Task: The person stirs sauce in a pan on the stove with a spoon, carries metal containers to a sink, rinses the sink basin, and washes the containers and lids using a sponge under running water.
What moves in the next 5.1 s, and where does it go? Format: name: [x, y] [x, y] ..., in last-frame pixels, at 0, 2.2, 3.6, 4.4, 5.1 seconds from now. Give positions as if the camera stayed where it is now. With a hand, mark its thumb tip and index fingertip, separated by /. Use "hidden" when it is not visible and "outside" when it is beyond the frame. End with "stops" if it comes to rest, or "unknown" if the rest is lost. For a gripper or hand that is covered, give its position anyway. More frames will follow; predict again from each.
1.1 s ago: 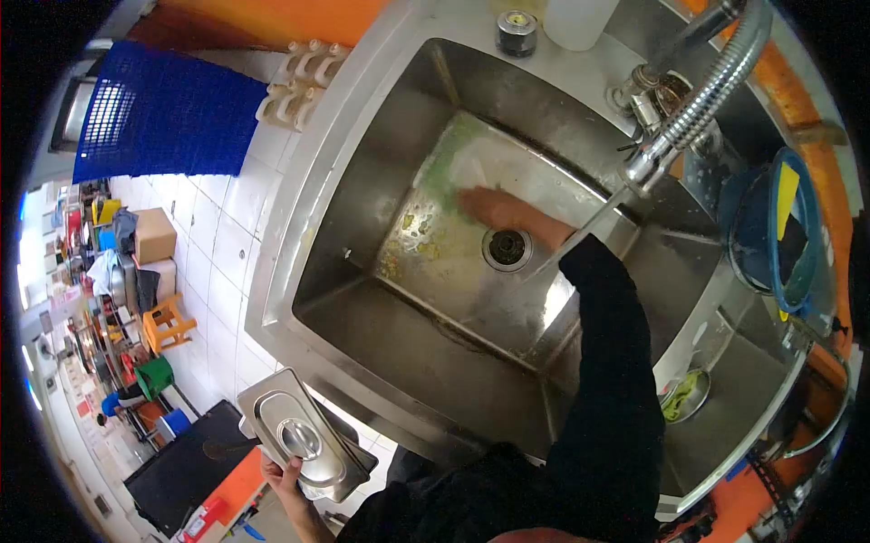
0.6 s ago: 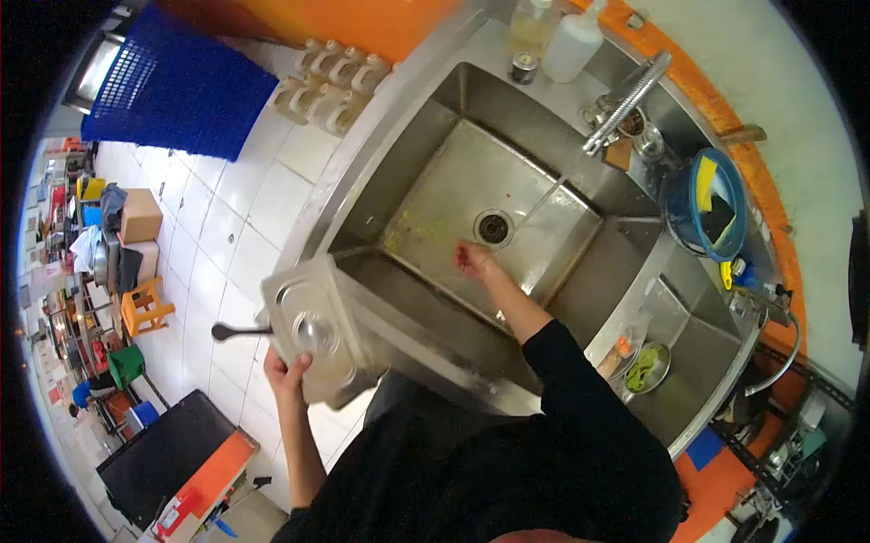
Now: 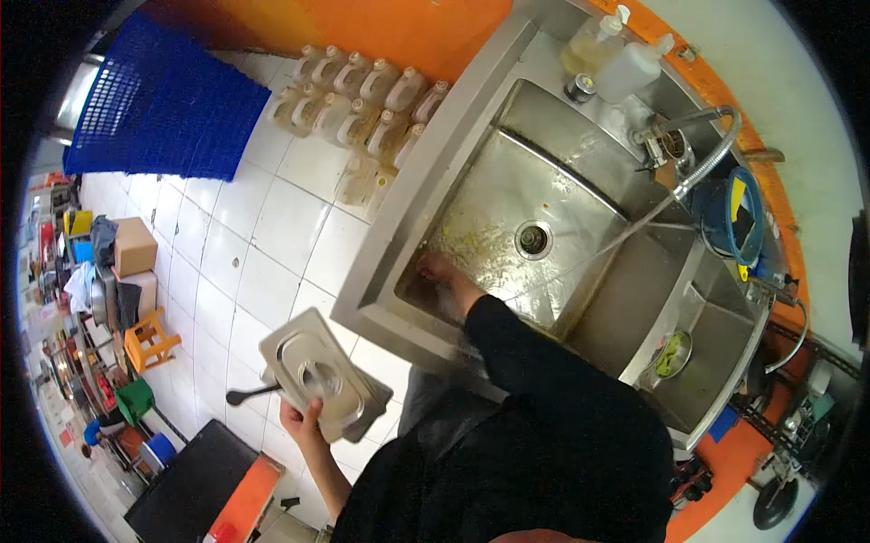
small rectangular steel container: [356, 403] [364, 376] [454, 420] [544, 285] [521, 277]
rectangular steel lid: [315, 376] [337, 358] [485, 533] [587, 312] [598, 314]
black long-handled spoon: [252, 394] [269, 364] [408, 490] [547, 229] hidden
left hand: [317, 400]/[301, 382] [328, 381]/[316, 364] [423, 442]/[422, 430] [549, 259]/[536, 263] [553, 292]/[548, 284]
right hand: [421, 256]/[415, 265] [519, 304]/[511, 305] [566, 362]/[572, 351] [558, 284]/[560, 282] [572, 298]/[574, 290]

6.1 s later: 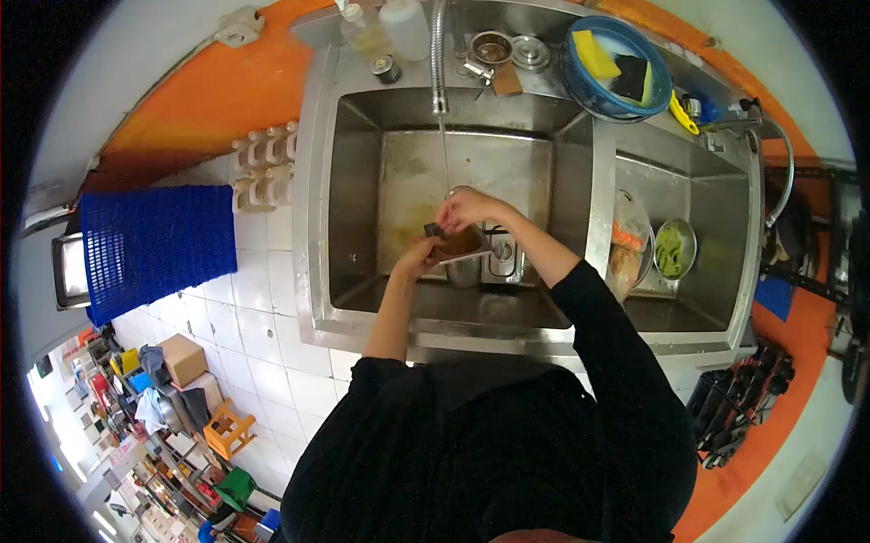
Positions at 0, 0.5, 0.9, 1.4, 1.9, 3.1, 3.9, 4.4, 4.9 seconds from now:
small rectangular steel container: [459, 251] [479, 223] [485, 239] [471, 247] [451, 243] [381, 216] [410, 247] [407, 248] [407, 241]
yellow sponge with black scouring pad: [632, 77] [632, 77] [632, 77] [632, 77] [639, 71] [428, 242] hidden hidden hidden
left hand: [439, 242]/[439, 242] [459, 239]/[447, 216] [458, 238]/[478, 225] [471, 236]/[463, 227] [471, 253]/[467, 233] [399, 224]/[397, 212] [417, 251]/[412, 233] [412, 255]/[415, 233] [411, 253]/[407, 228]
right hand: [445, 222]/[439, 222] [490, 209]/[490, 178] [480, 202]/[477, 187] [480, 205]/[479, 202] [602, 72]/[610, 57] [427, 244]/[423, 239] [429, 256]/[419, 244] [436, 253]/[428, 247] [405, 260]/[400, 237]

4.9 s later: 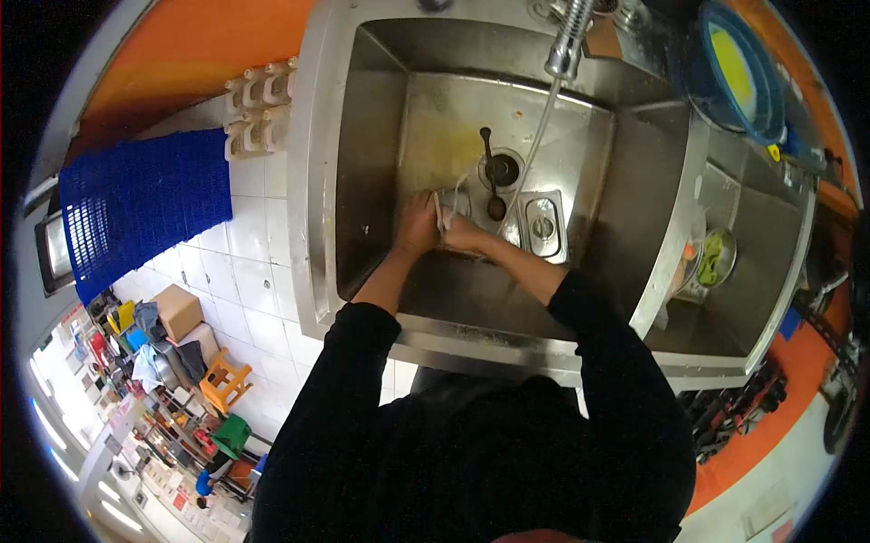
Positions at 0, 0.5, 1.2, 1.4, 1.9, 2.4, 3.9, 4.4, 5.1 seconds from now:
small rectangular steel container: [435, 214] [434, 218] [434, 165] [438, 163] [448, 154] [445, 154] [456, 157] [448, 143] [439, 146]
black long-handled spoon: [491, 172] [491, 172] [491, 172] [491, 172] [491, 172] [491, 172] [491, 172] [502, 161] [521, 143]
yellow sponge with black scouring pad: hidden hidden [455, 179] [460, 201] hidden hidden hidden [504, 172] [539, 191]
left hand: [439, 230]/[436, 199] [441, 233]/[436, 198] [436, 200]/[436, 179] [440, 189]/[430, 158] [467, 161]/[441, 134] [464, 155]/[442, 133] [469, 159]/[454, 135] [472, 143]/[449, 119] [521, 177]/[535, 175]
right hand: [431, 239]/[426, 208] [444, 252]/[433, 221] [438, 200]/[453, 171] [466, 211]/[457, 188] [437, 213]/[434, 194] [434, 188]/[437, 169] [465, 149]/[442, 152] [487, 181]/[487, 169] [525, 188]/[534, 173]

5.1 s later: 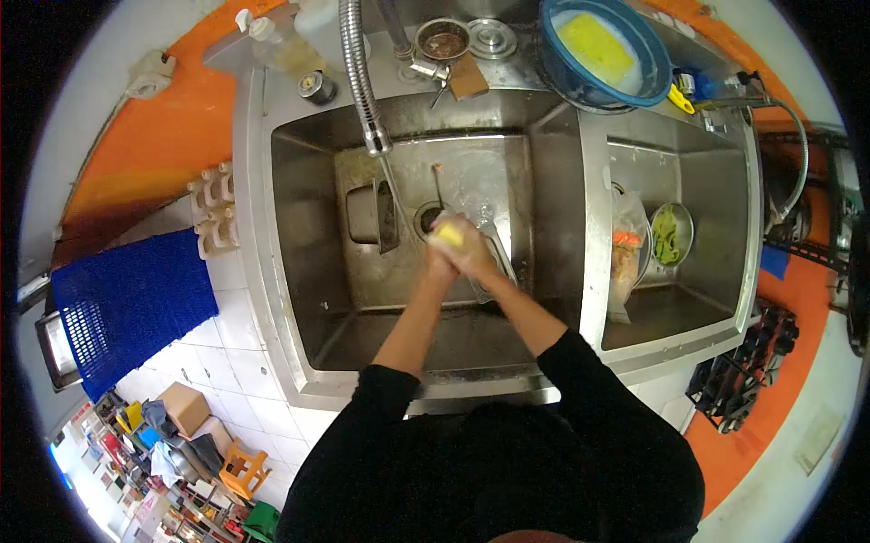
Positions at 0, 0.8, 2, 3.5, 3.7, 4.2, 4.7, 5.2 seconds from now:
rectangular steel lid: [492, 261] [492, 261] [492, 261] [469, 258] [471, 247] [441, 244] [453, 262] [433, 256]
black long-handled spoon: [439, 194] [448, 182] [391, 209] [400, 264] stops
yellow sponge with black scouring pad: [450, 236] [474, 237] [440, 239] [486, 259] [476, 260] [444, 265] [465, 253] [625, 54]
left hand: [442, 227]/[455, 220] [454, 216]/[467, 215] [415, 219]/[439, 222] [437, 255]/[435, 268] [449, 242]/[461, 242] [415, 246]/[437, 236] [432, 246]/[433, 249] [401, 239]/[413, 238]
right hand: [438, 237]/[443, 221] [464, 233]/[464, 245] [443, 255]/[441, 253] [471, 248]/[465, 255] [478, 231]/[467, 234] [438, 265]/[442, 262] [478, 274]/[472, 255] [428, 199]/[425, 185]

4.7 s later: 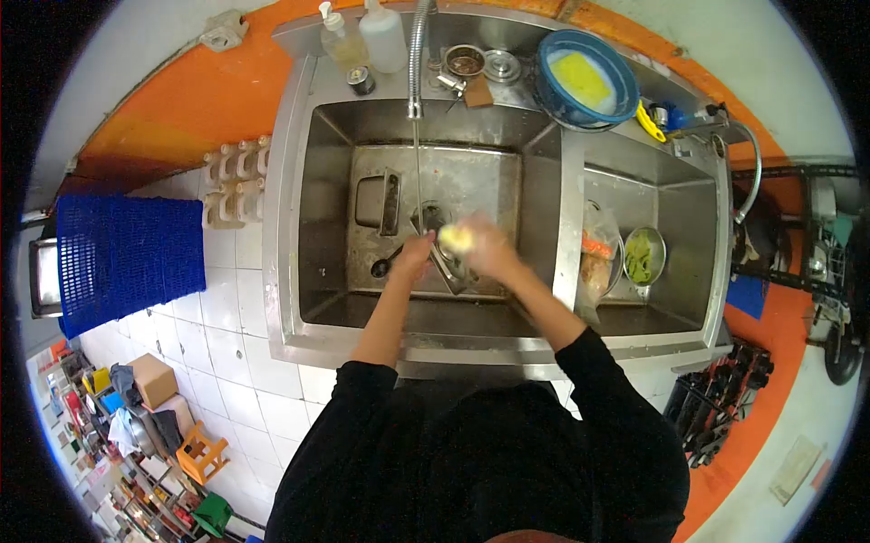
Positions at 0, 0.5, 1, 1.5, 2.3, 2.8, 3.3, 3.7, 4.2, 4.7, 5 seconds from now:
rectangular steel lid: [443, 251] [426, 246] [407, 236] [412, 244] [403, 243] [411, 242] [412, 224] [428, 245] [315, 230] [285, 291] [292, 309]
black long-handled spoon: [389, 261] [389, 261] [389, 261] [389, 261] [389, 261] [389, 261] [389, 261] [398, 254] [411, 245] [460, 264] [462, 247]
yellow sponge with black scouring pad: [455, 239] [601, 84] stops
left hand: [428, 231]/[428, 236] [406, 212]/[414, 217] [384, 204]/[408, 202] [389, 209]/[411, 211] [403, 224]/[406, 211] [400, 222]/[408, 217] [433, 244]/[443, 220] [413, 254]/[421, 243] [307, 256]/[305, 252] [310, 274]/[306, 266] [318, 284]/[314, 276]
right hand: [466, 246]/[463, 229] [437, 171]/[436, 161] [397, 200]/[395, 203] [401, 195]/[393, 194] [397, 198]/[393, 195] [395, 219]/[396, 230] [456, 209]/[465, 199] [455, 229]/[453, 236] [386, 263]/[374, 255] [412, 271]/[416, 270] [409, 245]/[401, 242]

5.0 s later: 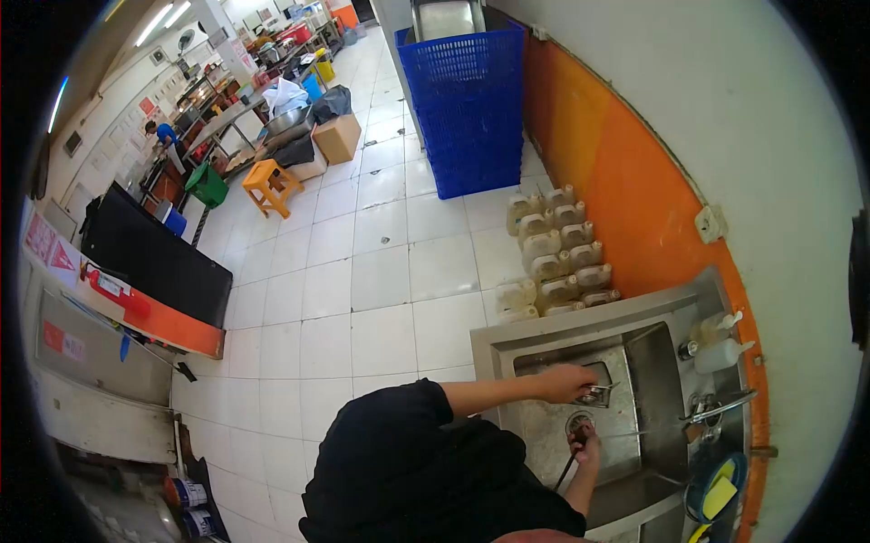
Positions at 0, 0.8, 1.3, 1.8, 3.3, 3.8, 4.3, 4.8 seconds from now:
small rectangular steel container: [595, 376] [595, 376] [593, 380] [592, 438] [592, 442] [606, 446] [607, 427] [616, 407]
rectangular steel lid: [593, 394] [575, 368] [574, 371] [582, 383] [568, 381] [564, 371] [573, 371] [570, 361]
black long-handled spoon: [571, 457] [592, 449] [571, 402] [612, 437] [608, 467] [609, 463] [609, 459] [595, 467]
left hand: [587, 393]/[590, 387] [569, 363]/[570, 358] [561, 365]/[562, 361] [575, 372]/[576, 369] [563, 366]/[565, 362] [558, 356]/[559, 354] [564, 356]/[565, 354] [561, 345]/[562, 344]
right hand: [586, 428]/[586, 422] [607, 422]/[600, 419] [576, 381]/[579, 376] [584, 463]/[584, 455] [597, 458]/[598, 454] [589, 471]/[589, 463] [591, 452]/[592, 446] [604, 431]/[604, 427]

